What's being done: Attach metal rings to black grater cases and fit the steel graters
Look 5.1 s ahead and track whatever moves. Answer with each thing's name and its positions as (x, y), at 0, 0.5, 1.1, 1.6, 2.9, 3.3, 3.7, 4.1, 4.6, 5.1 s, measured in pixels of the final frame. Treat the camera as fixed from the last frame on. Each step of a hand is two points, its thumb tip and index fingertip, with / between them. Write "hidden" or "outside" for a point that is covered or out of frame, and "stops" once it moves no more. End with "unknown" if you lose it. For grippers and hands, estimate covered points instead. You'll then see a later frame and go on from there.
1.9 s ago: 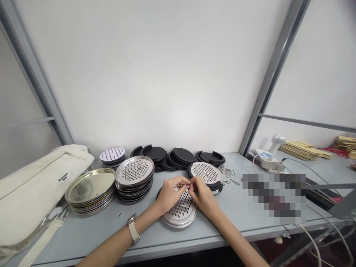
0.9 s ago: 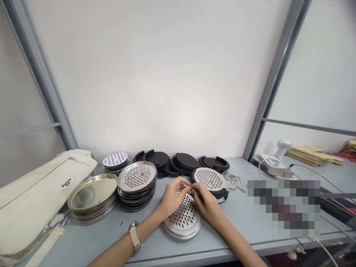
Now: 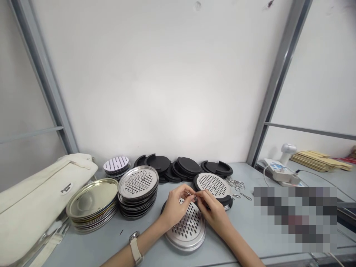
round black case with steel grater: (184, 226) (184, 226) (184, 226) (184, 226) (184, 226) (184, 226) (184, 226) (184, 226) (184, 226) (183, 235)
small metal ring clip: (194, 195) (194, 195) (197, 197) (196, 195) (195, 194) (194, 195) (193, 198) (192, 199) (198, 194) (202, 192)
left hand: (193, 196)/(195, 195) (194, 197)/(197, 196) (196, 198)/(199, 197) (194, 195)/(193, 191) (196, 196)/(194, 192) (191, 190)/(189, 189) (189, 188)/(188, 189) (194, 195)/(191, 192) (190, 199)/(193, 196) outside/(199, 230)
right hand: (199, 199)/(195, 199) (198, 199)/(198, 200) (199, 198)/(201, 203) (199, 200)/(196, 202) (197, 201)/(197, 203) (197, 200)/(197, 202) (198, 201)/(196, 201) (193, 204)/(193, 203) (201, 197)/(197, 198) (203, 197)/(198, 198)

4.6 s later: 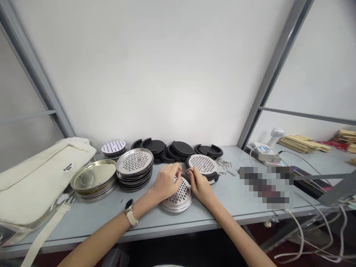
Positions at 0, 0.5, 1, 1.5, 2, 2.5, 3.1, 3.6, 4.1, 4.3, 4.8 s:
round black case with steel grater: (176, 193) (172, 201) (173, 191) (180, 190) (179, 191) stops
small metal ring clip: (188, 171) (192, 169) (192, 169) (196, 168) (190, 171) (185, 174) stops
left hand: (181, 174)/(183, 172) (178, 231)/(186, 197) (172, 201)/(176, 186) (174, 171)/(174, 174) (170, 175)/(170, 175) (174, 172)/(179, 169) (181, 173)/(183, 176) stops
right hand: (190, 173)/(187, 174) (192, 173)/(188, 174) (192, 174)/(189, 175) (196, 171)/(193, 171) (191, 173)/(187, 176) (187, 176)/(182, 172) (185, 176)/(181, 176) (185, 177)/(184, 177) (186, 176)/(186, 178) (185, 178)/(186, 181) (188, 178)/(189, 184)

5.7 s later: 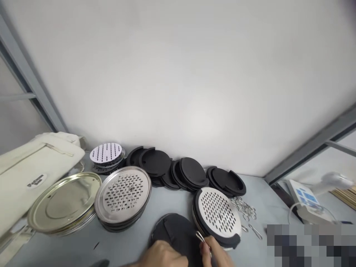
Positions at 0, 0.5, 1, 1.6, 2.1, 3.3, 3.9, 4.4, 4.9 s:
round black case with steel grater: (177, 245) (177, 245) (177, 245) (177, 245) (178, 245) (175, 263) outside (159, 265) outside
small metal ring clip: (196, 238) (199, 237) (198, 238) (190, 247) (192, 255) (184, 252) (189, 254) outside (185, 249)
left hand: outside outside outside (173, 241)/(173, 246) (164, 220)/(165, 220) (175, 219)/(172, 224) outside (175, 261)/(160, 254) (175, 266)/(160, 266)

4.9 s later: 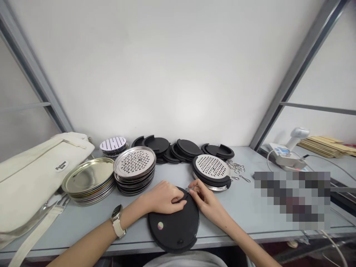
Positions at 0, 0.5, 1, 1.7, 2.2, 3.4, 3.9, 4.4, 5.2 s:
round black case with steel grater: (174, 219) (175, 217) (183, 216) stops
left hand: (183, 202)/(172, 203) (186, 199)/(178, 199) (192, 194)/(185, 187) (191, 195)/(186, 188) (191, 195)/(186, 186) (192, 195)/(189, 191) stops
right hand: (191, 189)/(191, 190) (192, 189)/(192, 192) (194, 185)/(192, 188) (194, 188)/(194, 191) (195, 189)/(193, 189) (196, 188)/(187, 184) (195, 190)/(193, 192) (196, 190)/(195, 194) (196, 188)/(197, 191)

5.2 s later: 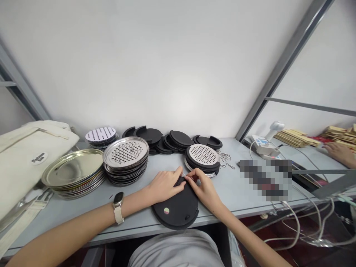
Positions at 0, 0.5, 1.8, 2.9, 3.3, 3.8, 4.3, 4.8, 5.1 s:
left hand: (184, 183)/(180, 178) (184, 183)/(180, 178) (184, 186)/(181, 177) (183, 183)/(180, 179) (182, 184)/(180, 178) (182, 183)/(181, 179) (183, 183)/(181, 179) (183, 183)/(180, 178) (179, 201)/(183, 179)
right hand: (188, 176)/(188, 179) (188, 176)/(183, 173) (189, 176)/(184, 177) (188, 177)/(188, 180) (187, 177)/(184, 177) (188, 177)/(186, 179) (188, 178)/(188, 181) (187, 177)/(186, 179) (187, 177)/(185, 179)

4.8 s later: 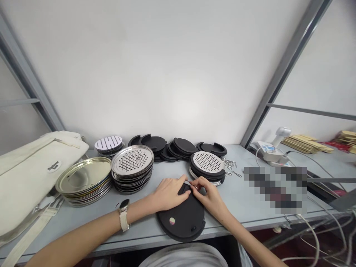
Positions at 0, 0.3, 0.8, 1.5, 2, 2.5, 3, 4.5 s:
left hand: (188, 191)/(185, 185) (185, 209)/(189, 186) (189, 204)/(191, 185) (191, 202)/(190, 182) (191, 201)/(188, 180) (192, 202)/(189, 183) (192, 202)/(189, 183) (186, 182)/(188, 185)
right hand: (192, 185)/(191, 187) (192, 185)/(190, 187) (193, 184)/(192, 188) (194, 184)/(190, 181) (191, 182)/(186, 182) (193, 183)/(190, 185) stops

